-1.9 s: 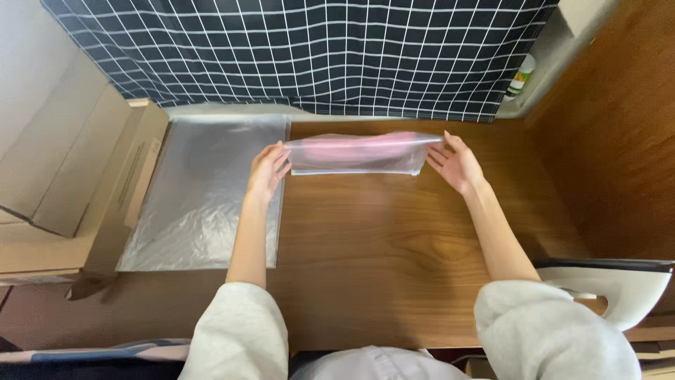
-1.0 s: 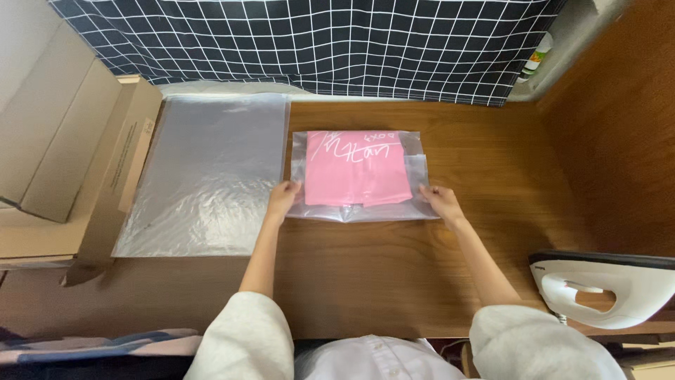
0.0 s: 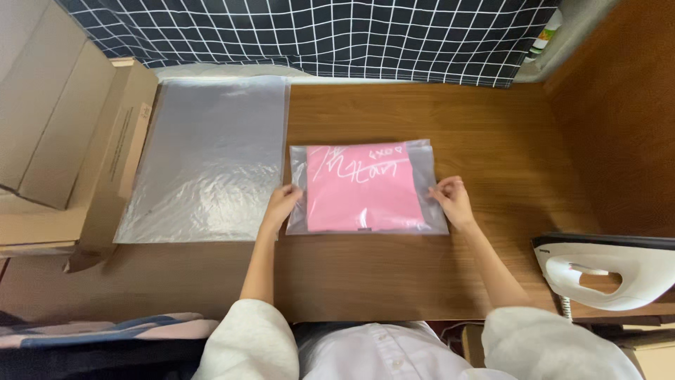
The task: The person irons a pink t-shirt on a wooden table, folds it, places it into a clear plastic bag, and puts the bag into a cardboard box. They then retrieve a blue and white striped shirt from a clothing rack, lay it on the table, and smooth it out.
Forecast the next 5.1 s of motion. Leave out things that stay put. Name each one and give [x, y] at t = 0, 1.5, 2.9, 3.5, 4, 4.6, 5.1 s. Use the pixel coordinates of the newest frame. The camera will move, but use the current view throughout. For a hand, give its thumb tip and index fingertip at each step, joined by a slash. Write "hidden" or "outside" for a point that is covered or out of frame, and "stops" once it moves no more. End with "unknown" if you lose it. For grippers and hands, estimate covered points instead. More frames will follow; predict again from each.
pink t-shirt in clear plastic bag: [364, 189] [363, 204] [258, 211] [255, 217] stops
left hand: [300, 194]/[302, 194] [358, 181]/[352, 158] [181, 224]/[176, 224] [294, 196]/[297, 192] outside outside outside
right hand: [429, 188]/[435, 187] [370, 188]/[383, 160] [323, 177]/[323, 177] [478, 232]/[470, 225] outside outside outside

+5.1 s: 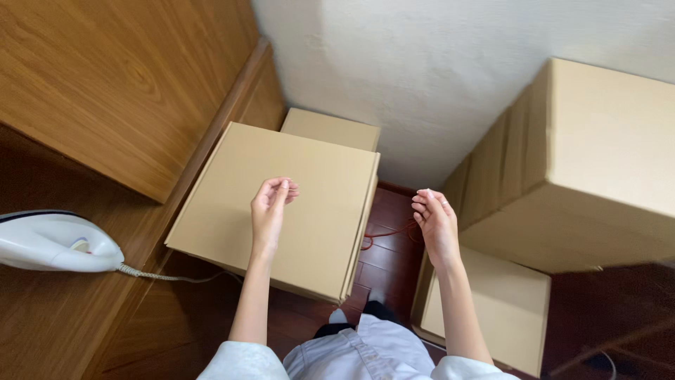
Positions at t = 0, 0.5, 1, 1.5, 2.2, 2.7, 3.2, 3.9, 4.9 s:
brown cardboard mailer box: [329, 135] [329, 135] [372, 70] [376, 39] [376, 51] [405, 34] [344, 50] [144, 267] [30, 224]
left hand: [284, 182]/[289, 181] [287, 159]/[290, 156] [335, 69]/[340, 68] [357, 32]/[361, 31] [333, 75]/[336, 73] [310, 97]/[308, 96] [251, 143]/[224, 138] outside outside
right hand: [429, 194]/[420, 191] [402, 160]/[400, 161] [411, 112]/[412, 111] [399, 87]/[405, 89] [406, 104]/[416, 86] [446, 87]/[457, 70] [418, 86]/[420, 62] [256, 190]/[243, 185] [126, 163]/[137, 165]

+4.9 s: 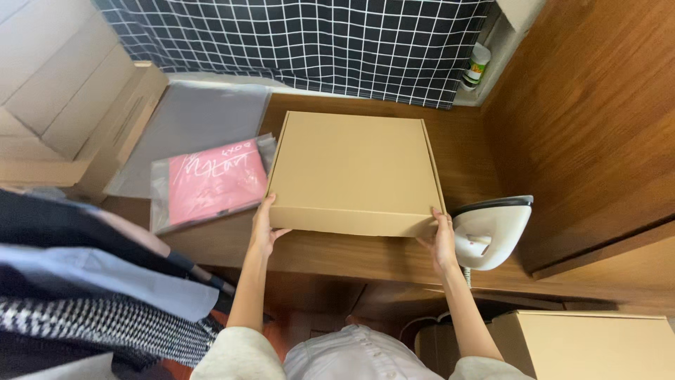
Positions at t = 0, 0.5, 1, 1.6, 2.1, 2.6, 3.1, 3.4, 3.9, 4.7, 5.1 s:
pink t-shirt in clear plastic bag: [214, 182] [214, 182] [214, 182] [214, 182] [214, 182] [214, 182] [214, 182] [214, 182] [221, 187] [250, 153] [350, 182]
brown cardboard mailer box: [354, 171] [360, 161] [362, 162] [370, 176] [369, 152] stops
left hand: [273, 192]/[269, 196] [280, 174]/[274, 184] [274, 167]/[273, 191] outside/[275, 11] outside [212, 126]/[221, 122] [186, 184]/[188, 183] [182, 187]/[173, 190] [171, 198]/[157, 195] [187, 159]/[190, 161] [291, 158]/[291, 159]
right hand: [435, 208]/[439, 208] [427, 196]/[441, 203] [445, 182]/[461, 204] [516, 16]/[515, 27] [491, 10]/[489, 11] [407, 60]/[403, 60] [280, 139]/[280, 142] [260, 147]/[271, 149] [282, 176]/[289, 153] [321, 125]/[321, 125] [418, 172]/[430, 167]

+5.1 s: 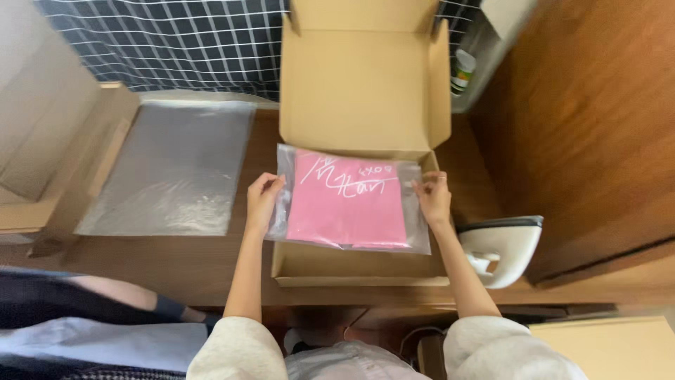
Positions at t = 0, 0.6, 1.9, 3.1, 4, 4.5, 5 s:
brown cardboard mailer box: [361, 169] [361, 169] [359, 166] [336, 217] [341, 227] [332, 223] [333, 224]
left hand: [283, 179]/[284, 180] [301, 193]/[301, 191] [296, 113]/[292, 120] [253, 185]/[259, 172] [259, 261]/[236, 252] [257, 255]/[241, 278] [257, 250]/[240, 269]
right hand: [415, 183]/[427, 178] [414, 186]/[411, 181] [434, 185]/[425, 174] [415, 171]/[414, 167] [415, 249]/[428, 222] [402, 239]/[415, 230] [408, 246]/[425, 252]

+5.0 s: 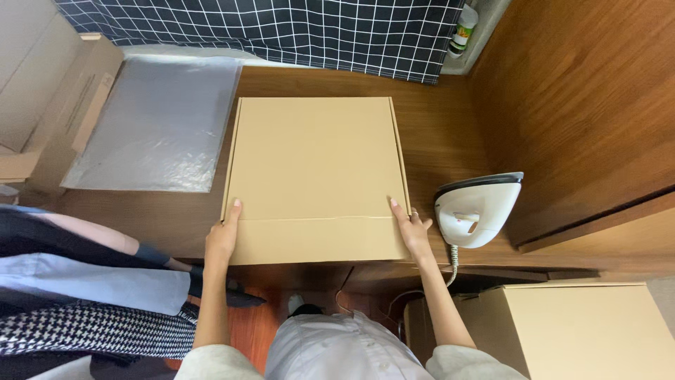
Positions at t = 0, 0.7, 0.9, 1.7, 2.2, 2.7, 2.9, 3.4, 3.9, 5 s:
brown cardboard mailer box: [316, 178] [318, 175] [319, 168] [316, 168] [315, 191] [320, 286] [350, 329] outside outside outside
left hand: [239, 202]/[225, 223] [293, 223]/[276, 191] [312, 238]/[306, 191] [260, 186]/[235, 177] [239, 213]/[223, 213] [209, 305]/[209, 290] [223, 351]/[226, 323] outside outside/[475, 378] outside
right hand: [390, 201]/[409, 211] [342, 224]/[353, 188] [323, 238]/[317, 193] [380, 186]/[411, 168] [386, 220]/[403, 217] [387, 377]/[414, 351] outside outside outside outside

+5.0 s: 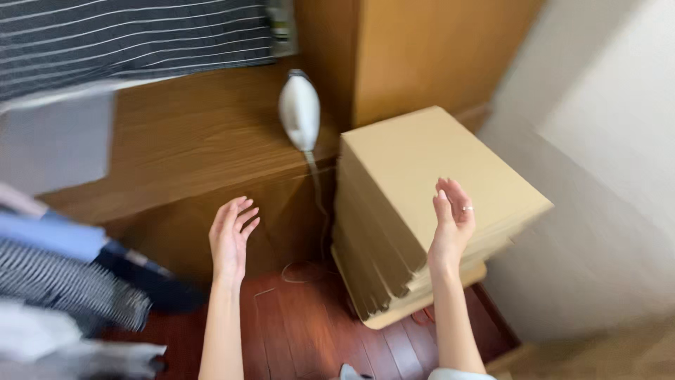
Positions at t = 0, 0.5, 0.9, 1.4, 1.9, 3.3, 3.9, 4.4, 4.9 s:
left hand: [235, 204]/[244, 199] outside outside unknown
right hand: [439, 195]/[450, 182] [215, 301]/[213, 289] outside outside outside outside outside outside outside

